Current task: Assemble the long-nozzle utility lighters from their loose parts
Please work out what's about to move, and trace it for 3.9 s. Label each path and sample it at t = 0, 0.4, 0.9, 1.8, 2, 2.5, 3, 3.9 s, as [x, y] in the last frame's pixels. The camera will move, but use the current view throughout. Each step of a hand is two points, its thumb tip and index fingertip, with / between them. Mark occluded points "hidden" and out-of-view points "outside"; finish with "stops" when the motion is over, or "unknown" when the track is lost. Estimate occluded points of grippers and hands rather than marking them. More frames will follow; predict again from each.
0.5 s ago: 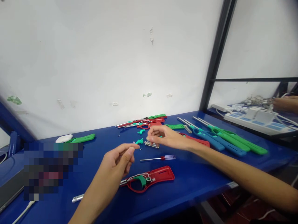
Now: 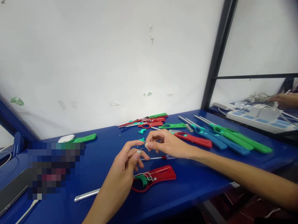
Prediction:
open red lighter with long metal nozzle: [141, 181] [141, 181] [141, 181] [141, 181] [141, 181] [141, 182] [140, 178] [141, 148]
clear gas canister with valve: hidden [140, 155] [140, 154] [136, 152] [136, 154] [130, 172] [128, 169] hidden
tiny white valve clip: hidden [145, 150] [145, 151] [154, 179] [154, 179] [154, 179] hidden hidden
left hand: [141, 149]/[143, 145] [143, 152]/[141, 150] [144, 151]/[142, 156] [140, 149]/[138, 152] [141, 150]/[140, 152] [142, 173]/[141, 177] [136, 170]/[136, 176] [135, 152]/[133, 156]
right hand: [144, 148]/[148, 148] [144, 149]/[147, 151] [143, 153]/[147, 155] [154, 178]/[152, 180] [153, 177]/[151, 180] [157, 185]/[154, 172] [154, 179]/[155, 166] [151, 146]/[146, 143]

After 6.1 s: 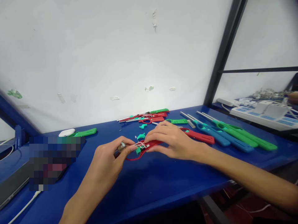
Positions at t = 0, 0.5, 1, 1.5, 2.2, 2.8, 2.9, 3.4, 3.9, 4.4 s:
open red lighter with long metal nozzle: [138, 149] [134, 158] [138, 152] [134, 158] [134, 163] [135, 160] [136, 158] [139, 153] [138, 158] [137, 160]
clear gas canister with valve: [119, 149] [119, 152] [118, 152] [118, 153] [119, 156] [110, 171] [111, 173] [117, 162] [114, 162] [112, 161]
left hand: [135, 144]/[135, 148] [137, 149]/[137, 157] [137, 148]/[137, 147] [140, 150]/[136, 160] [140, 149]/[143, 164] [133, 146]/[135, 180] [135, 147]/[137, 177] [136, 156]/[138, 159] [126, 154]/[132, 152] [120, 159]/[122, 162]
right hand: [148, 151]/[146, 144] [147, 155]/[146, 152] [149, 152]/[145, 149] [148, 156]/[147, 154] [147, 153]/[143, 149] [149, 143]/[152, 158] [149, 143]/[151, 157] [148, 153]/[140, 149] [149, 160]/[143, 152] [148, 164]/[142, 154]

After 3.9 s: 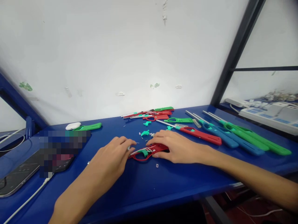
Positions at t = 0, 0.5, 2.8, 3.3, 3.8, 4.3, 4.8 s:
clear gas canister with valve: [119, 156] [117, 155] hidden hidden [113, 147] [119, 178] [116, 181]
left hand: [130, 149]/[136, 148] [124, 154]/[126, 157] [121, 168]/[127, 162] unknown

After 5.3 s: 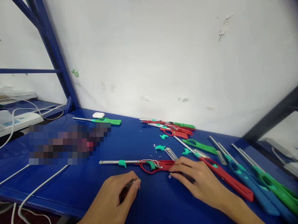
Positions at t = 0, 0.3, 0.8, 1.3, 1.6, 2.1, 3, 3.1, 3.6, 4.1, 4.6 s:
clear gas canister with valve: [125, 190] [126, 190] [141, 176] [141, 174] [139, 172] [141, 174] [142, 176] [143, 176] [143, 177] [145, 179] [145, 180]
tiny white valve clip: [170, 177] hidden hidden hidden hidden [151, 172] [152, 172] [152, 172] hidden hidden hidden
left hand: [140, 180]/[135, 196] [140, 180]/[135, 195] [151, 165]/[150, 183] [149, 169]/[154, 176] [149, 170]/[148, 170] [152, 174]/[149, 173] [152, 175]/[148, 175] [152, 175]/[148, 176] [152, 176]/[150, 177] [151, 177]/[151, 180] [149, 176]/[152, 181]
right hand: [173, 174]/[168, 174] [172, 173]/[170, 179] [165, 153]/[167, 158] [153, 162]/[148, 165] [154, 164]/[147, 166] [153, 165]/[148, 163] [153, 166]/[150, 165] [153, 165]/[150, 164] [154, 167]/[149, 167] [153, 166]/[149, 163] [153, 163]/[151, 160]

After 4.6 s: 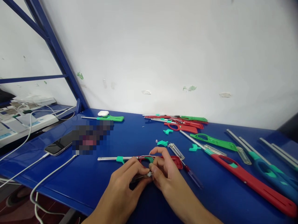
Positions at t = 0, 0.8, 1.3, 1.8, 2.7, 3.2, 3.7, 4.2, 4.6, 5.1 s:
clear gas canister with valve: [142, 177] [141, 177] [143, 178] [143, 176] [139, 174] [140, 176] [142, 178] [142, 175] [135, 169] [136, 174]
left hand: [147, 172]/[149, 179] [147, 173]/[150, 177] [147, 173]/[153, 178] [147, 173]/[154, 176] [147, 172]/[151, 174] [148, 174]/[150, 178] [147, 175]/[153, 179] [144, 172]/[150, 176] [142, 165]/[146, 166] [150, 169]/[150, 183]
right hand: [148, 158]/[149, 156] [148, 158]/[150, 157] [148, 160]/[150, 161] [149, 158]/[151, 164] [147, 164]/[147, 161] [147, 163]/[152, 163] [149, 163]/[154, 169] [144, 163]/[149, 166] [147, 159]/[149, 160] [148, 165]/[145, 163]

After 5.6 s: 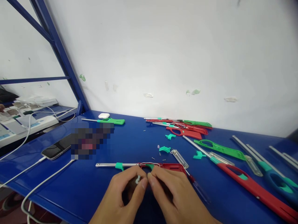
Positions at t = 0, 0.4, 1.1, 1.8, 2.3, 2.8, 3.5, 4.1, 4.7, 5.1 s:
clear gas canister with valve: [135, 184] [142, 176] [146, 181] [144, 183] [144, 178] [133, 174] [134, 176] [134, 176] [134, 172] [135, 171]
tiny white valve clip: hidden hidden [154, 176] [152, 180] [154, 176] [143, 169] [143, 177] [143, 176] [142, 172] [144, 171]
teal plastic lever piece: [165, 149] [165, 149] [165, 149] [165, 149] [165, 149] [165, 149] [167, 146] [179, 143] stops
left hand: [146, 180]/[147, 188] [147, 178]/[156, 168] [149, 180]/[153, 177] [145, 179]/[150, 188] [147, 178]/[151, 175] [142, 173]/[143, 179] [142, 173]/[138, 187] [142, 169]/[136, 185] [141, 167]/[140, 175] [145, 167]/[142, 175]
right hand: [148, 176]/[156, 195] [153, 166]/[161, 189] [153, 167]/[163, 191] [153, 175]/[161, 197] [162, 157]/[176, 181] [194, 132]/[193, 135] [171, 145]/[171, 147] [201, 126]/[196, 126] [210, 134]/[210, 130] [211, 137]/[211, 132]

